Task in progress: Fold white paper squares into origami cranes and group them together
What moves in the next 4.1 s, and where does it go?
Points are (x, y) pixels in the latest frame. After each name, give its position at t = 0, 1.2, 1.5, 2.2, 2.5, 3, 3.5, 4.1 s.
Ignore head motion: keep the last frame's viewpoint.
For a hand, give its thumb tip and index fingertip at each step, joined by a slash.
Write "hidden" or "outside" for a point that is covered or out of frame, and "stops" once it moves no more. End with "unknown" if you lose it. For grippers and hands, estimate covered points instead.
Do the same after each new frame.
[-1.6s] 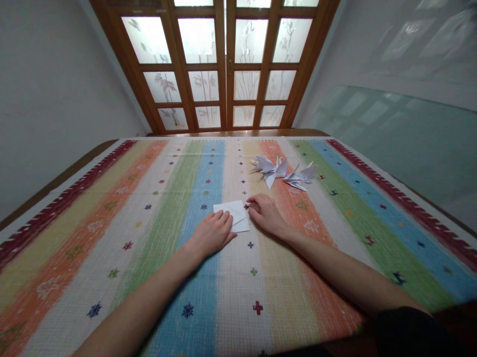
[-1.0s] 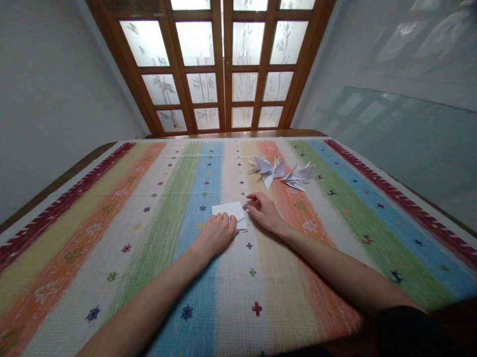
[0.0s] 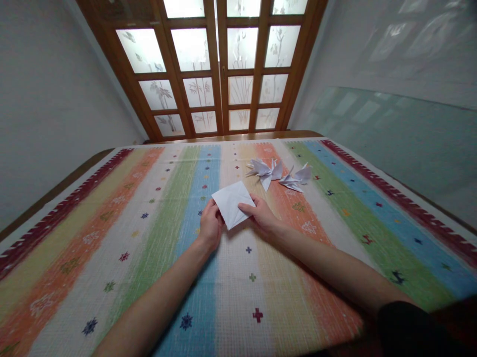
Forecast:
left hand: (223, 204)/(225, 195) (225, 220)/(231, 216) (226, 221)/(230, 221) (227, 214)/(223, 212) (227, 216)/(231, 217) (229, 227)/(231, 214) (223, 218)/(225, 206) (224, 214)/(218, 196)
right hand: (238, 205)/(237, 197) (239, 225)/(241, 227) (243, 227)/(245, 227) (246, 222)/(251, 225) (249, 218)/(246, 210) (245, 213)/(248, 188) (243, 222)/(240, 224) (245, 208)/(247, 194)

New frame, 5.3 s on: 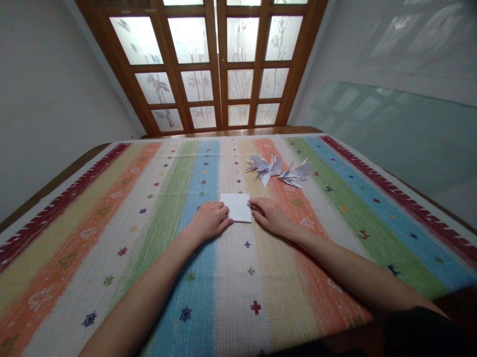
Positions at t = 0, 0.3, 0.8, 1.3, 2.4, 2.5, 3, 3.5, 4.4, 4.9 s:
left hand: (233, 221)/(226, 219) (227, 217)/(224, 220) (226, 217)/(226, 217) (231, 216)/(230, 218) (234, 205)/(225, 188) (234, 204)/(224, 189) (235, 214)/(227, 191) (238, 210)/(225, 192) (230, 220)/(230, 187) (223, 216)/(224, 193)
right hand: (253, 211)/(246, 205) (255, 208)/(250, 203) (245, 215)/(243, 217) (234, 215)/(228, 216) (245, 222)/(237, 209) (241, 223)/(239, 214) (240, 214)/(240, 218) (241, 214)/(244, 217) (236, 220)/(240, 215) (219, 221)/(219, 213)

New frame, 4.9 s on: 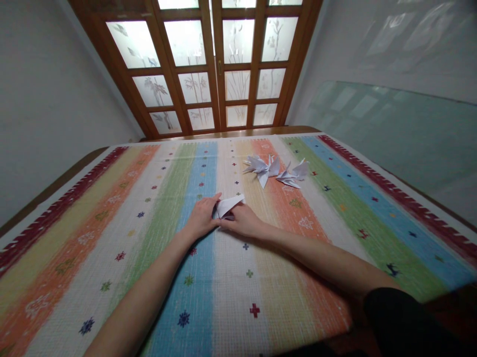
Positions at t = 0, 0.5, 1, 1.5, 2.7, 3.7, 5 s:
folded white paper square: (229, 206) (230, 205) (228, 207) (230, 203) (229, 209) (236, 207) (240, 206)
left hand: (221, 218)/(222, 195) (224, 216)/(222, 196) (223, 216)/(222, 196) (227, 218)/(223, 196) (224, 204)/(221, 202) (226, 206)/(227, 189) (232, 206)/(235, 197)
right hand: (218, 223)/(218, 215) (223, 212)/(228, 219) (226, 215)/(222, 218) (225, 207)/(228, 216) (227, 215)/(232, 221) (240, 224)/(233, 208) (257, 192)/(249, 181)

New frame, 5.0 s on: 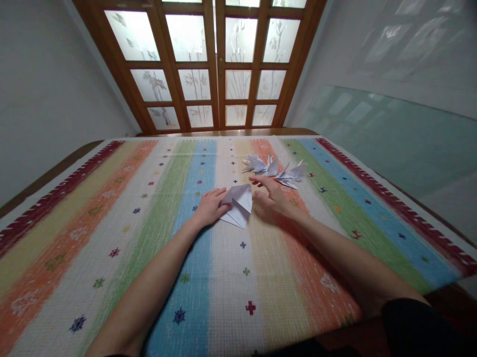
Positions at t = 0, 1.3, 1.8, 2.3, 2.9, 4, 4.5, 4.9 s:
left hand: (229, 205)/(233, 195) (228, 218)/(226, 215) (226, 211)/(227, 214) (226, 216)/(228, 217) (232, 224)/(230, 216) (222, 213)/(226, 201) (223, 214)/(228, 208) (224, 214)/(228, 208)
right hand: (255, 191)/(247, 180) (240, 214)/(235, 215) (242, 209)/(239, 208) (240, 198)/(240, 204) (240, 200)/(248, 176) (238, 201)/(234, 203) (240, 213)/(232, 214) (247, 237)/(235, 235)

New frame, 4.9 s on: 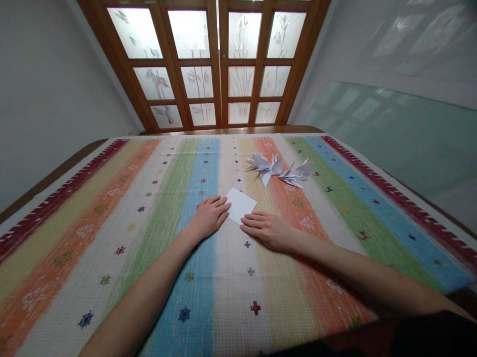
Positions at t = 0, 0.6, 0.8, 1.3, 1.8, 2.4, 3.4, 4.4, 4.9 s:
folded white paper square: (239, 205) (236, 208) (233, 206) (223, 198) (234, 208) (231, 203) (232, 205) (230, 204) (226, 198)
left hand: (227, 213)/(232, 207) (229, 215)/(231, 207) (238, 220)/(234, 200) (220, 201)/(212, 189) (218, 217)/(230, 207) (225, 210)/(226, 212) (227, 213)/(220, 215) (222, 214)/(222, 214) (227, 212)/(224, 201)
right hand: (251, 236)/(239, 234) (242, 204)/(240, 191) (236, 203)/(235, 186) (233, 200)/(235, 190) (242, 199)/(228, 194) (240, 216)/(240, 216) (250, 207)/(244, 199) (239, 214)/(237, 217) (227, 219)/(222, 212)

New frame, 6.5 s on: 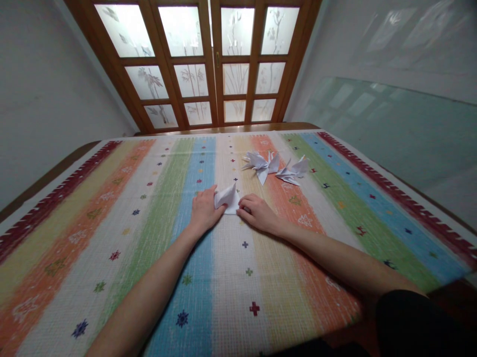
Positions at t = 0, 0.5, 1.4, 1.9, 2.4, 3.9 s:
left hand: (224, 205)/(216, 187) (218, 202)/(215, 189) (228, 209)/(227, 211) (227, 212)/(224, 216) (224, 207)/(220, 212) (222, 210)/(226, 197)
right hand: (237, 211)/(239, 213) (242, 209)/(236, 209) (242, 205)/(241, 208) (242, 205)/(233, 209) (237, 194)/(232, 196) (234, 230)/(228, 205)

